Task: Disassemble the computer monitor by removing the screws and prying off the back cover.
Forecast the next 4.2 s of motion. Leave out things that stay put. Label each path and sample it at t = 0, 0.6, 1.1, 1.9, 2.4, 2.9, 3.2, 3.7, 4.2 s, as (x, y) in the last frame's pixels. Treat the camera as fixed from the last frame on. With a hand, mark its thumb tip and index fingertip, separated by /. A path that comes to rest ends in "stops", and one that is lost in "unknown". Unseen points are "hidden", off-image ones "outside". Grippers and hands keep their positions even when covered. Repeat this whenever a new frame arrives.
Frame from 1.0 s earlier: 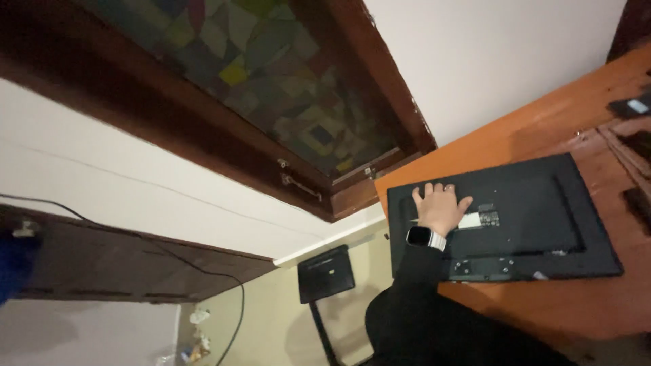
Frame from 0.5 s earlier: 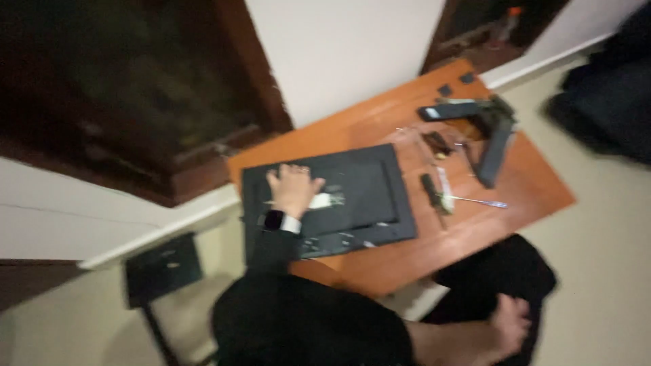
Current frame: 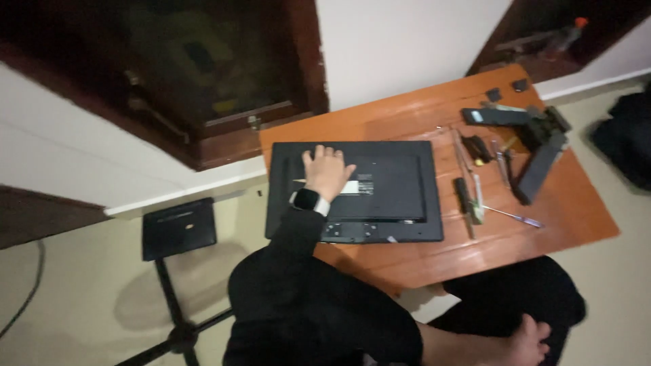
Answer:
black computer monitor: (354, 192) (354, 192) (347, 153) (358, 147) (347, 156) stops
left hand: (354, 165)/(338, 155) (354, 183)/(337, 133) (344, 188)/(332, 127) (356, 174)/(334, 123) (353, 177)/(329, 124) (355, 178)/(331, 125) (355, 178)/(329, 125) (352, 181)/(326, 127) (349, 182)/(325, 126)
right hand: (529, 312)/(541, 327) (472, 163)/(468, 140) (415, 218)/(419, 156) (428, 194)/(438, 170) (458, 204)/(462, 201) (465, 192)/(471, 194) (508, 170)/(515, 164) (495, 158)/(527, 167) (498, 164)/(527, 168)

